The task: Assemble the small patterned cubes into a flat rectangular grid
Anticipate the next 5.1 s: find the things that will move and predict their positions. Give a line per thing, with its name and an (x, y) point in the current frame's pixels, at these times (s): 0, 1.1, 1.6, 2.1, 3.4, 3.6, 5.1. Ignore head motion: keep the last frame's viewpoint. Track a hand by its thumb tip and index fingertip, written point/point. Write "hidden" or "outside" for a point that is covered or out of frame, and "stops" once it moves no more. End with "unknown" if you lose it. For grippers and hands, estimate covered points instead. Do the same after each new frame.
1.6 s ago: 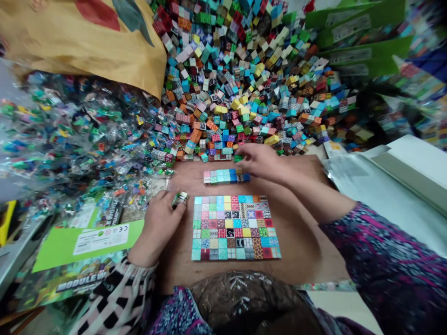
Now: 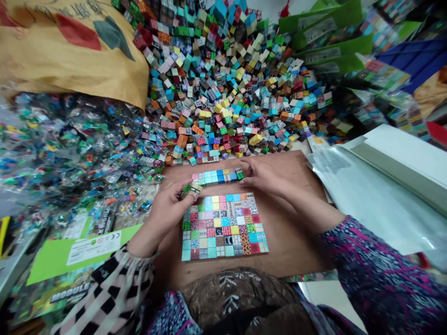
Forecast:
green and cream cube piece: (192, 191) (257, 172) (262, 172) (262, 171) (248, 173) stops
left hand: (196, 192)/(195, 179) (228, 191)/(222, 159) (206, 188)/(198, 164) (198, 185)/(193, 165) (199, 184)/(203, 173) (199, 184)/(203, 177) (206, 184)/(210, 173)
right hand: (241, 182)/(235, 167) (249, 173)/(251, 167) (259, 175)/(253, 170) (258, 180)/(255, 165) (246, 183)/(237, 169) (246, 172)/(239, 170) (239, 183)/(233, 170)

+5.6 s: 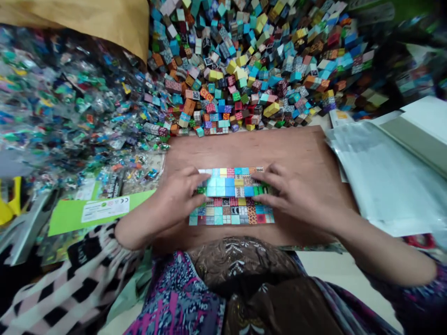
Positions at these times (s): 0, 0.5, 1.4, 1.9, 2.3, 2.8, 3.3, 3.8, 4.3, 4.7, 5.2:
long strip of mostly blue cubes: (226, 188) (221, 210) stops
green patterned cube piece: (256, 190) (254, 212) (255, 216) stops
green and cream cube piece: (265, 190) (263, 212) (268, 216) stops
left hand: (204, 193)/(210, 180) (193, 208)/(206, 190) (194, 220)/(199, 195) (195, 221)/(199, 200) (195, 223)/(199, 201) (195, 222)/(200, 202) (199, 224)/(203, 201) (198, 222)/(203, 202) (193, 225)/(195, 199) stops
right hand: (255, 193)/(249, 177) (253, 217)/(246, 200) (262, 225)/(256, 195) (266, 220)/(260, 202) (266, 221)/(259, 203) (266, 221)/(259, 204) (265, 221)/(259, 201) (264, 220)/(259, 201) (271, 226)/(266, 199) (274, 223)/(268, 200) (273, 223)/(266, 202)

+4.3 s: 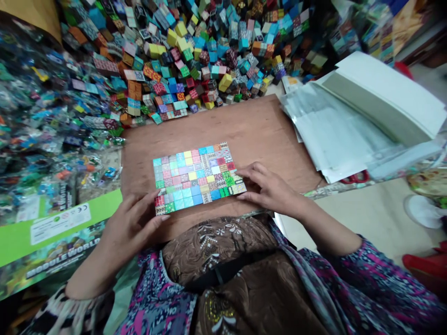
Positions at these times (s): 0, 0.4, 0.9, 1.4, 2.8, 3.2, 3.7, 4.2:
left hand: (163, 216)/(162, 190) (162, 214)/(164, 189) (161, 215)/(163, 193) (159, 221)/(161, 195) (177, 224)/(184, 199) (178, 217)/(186, 200) (152, 149)/(156, 137) (156, 128)/(153, 117)
right hand: (240, 197)/(232, 174) (242, 193)/(233, 174) (242, 194)/(233, 177) (244, 196)/(235, 177) (234, 200)/(221, 185) (231, 199)/(218, 187) (208, 146)/(203, 138) (188, 113)/(179, 109)

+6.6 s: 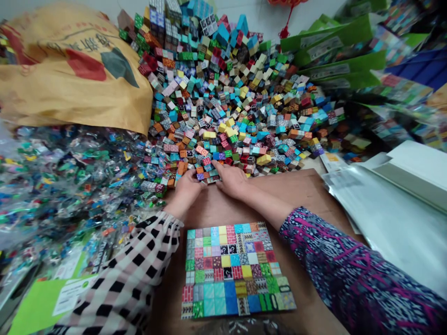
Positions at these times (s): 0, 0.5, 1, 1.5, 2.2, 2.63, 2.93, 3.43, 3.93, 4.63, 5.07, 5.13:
small cluster of pastel cubes: (208, 173) (208, 174) (213, 196) (216, 202) (216, 203) (217, 201) (216, 202) (216, 204) (216, 204) (219, 204) stops
teal cube: hidden hidden hidden hidden hidden hidden hidden (197, 200) (192, 200) (208, 197) hidden hidden
orange-red patterned cube piece: hidden hidden (212, 182) (213, 183) (214, 182) (214, 183) (214, 183) (222, 182) (220, 186) (224, 190) stops
left hand: (206, 185)/(204, 173) (207, 184)/(205, 172) (209, 206)/(213, 192) (210, 209)/(214, 191) (204, 195)/(210, 188) (211, 213)/(213, 189) (207, 213)/(212, 189) (197, 211)/(209, 191) (193, 204)/(204, 193) (210, 200)/(221, 188) (209, 201)/(226, 190) (209, 201)/(225, 190)
right hand: (219, 181)/(212, 162) (219, 181)/(211, 162) (221, 206)/(216, 189) (214, 199)/(218, 194) (219, 193)/(219, 191) (221, 210)/(217, 193) (222, 215)/(214, 190) (220, 189)/(218, 184) (218, 187)/(219, 190) (228, 195)/(229, 188) (227, 190)/(225, 193) (228, 190)/(225, 193)

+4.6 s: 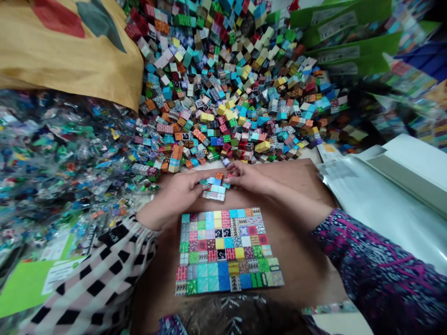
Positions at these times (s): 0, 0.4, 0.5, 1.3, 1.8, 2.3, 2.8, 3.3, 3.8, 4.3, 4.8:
teal cube: (204, 182) hidden hidden hidden hidden (209, 170) (205, 173) (211, 175) (212, 175) (209, 176) (207, 179)
left hand: (205, 185)/(217, 174) (204, 186)/(222, 175) (204, 186)/(221, 176) (203, 187)/(217, 176) (205, 184)/(214, 173) (207, 172)/(207, 170) (204, 176)/(208, 167) (207, 178)/(212, 166) (206, 201)/(216, 172) stops
right hand: (224, 181)/(225, 174) (223, 176)/(221, 179) (224, 176)/(221, 179) (225, 177)/(213, 179) (219, 173)/(216, 178) (223, 178)/(220, 176) (223, 175)/(218, 177) (223, 178)/(218, 176) (216, 201)/(214, 174) (215, 204)/(210, 177) (217, 204)/(211, 171)

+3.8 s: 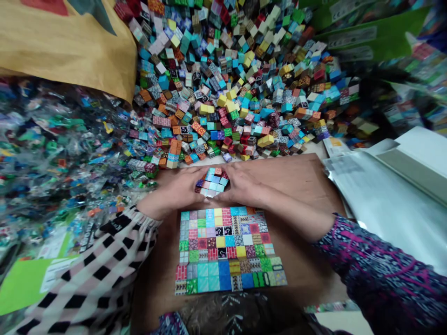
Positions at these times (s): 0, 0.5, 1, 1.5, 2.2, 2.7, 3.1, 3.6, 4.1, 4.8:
red and brown cube piece: hidden hidden hidden hidden hidden hidden (232, 151) (234, 171) (232, 177) (229, 187)
left hand: (206, 198)/(215, 168) (207, 198)/(214, 167) (207, 196)/(214, 167) (207, 197)/(212, 166) (199, 195)/(209, 174) (201, 196)/(207, 173) (203, 194)/(208, 168) (202, 190)/(205, 168) (202, 195)/(205, 168) (201, 194)/(205, 168)
right hand: (216, 198)/(214, 170) (214, 201)/(209, 173) (217, 201)/(210, 166) (217, 199)/(207, 171) (219, 196)/(208, 173) (232, 154)/(234, 147) (235, 155)/(234, 152) (232, 173)/(238, 172) (229, 185)/(221, 172) (229, 195)/(222, 186)

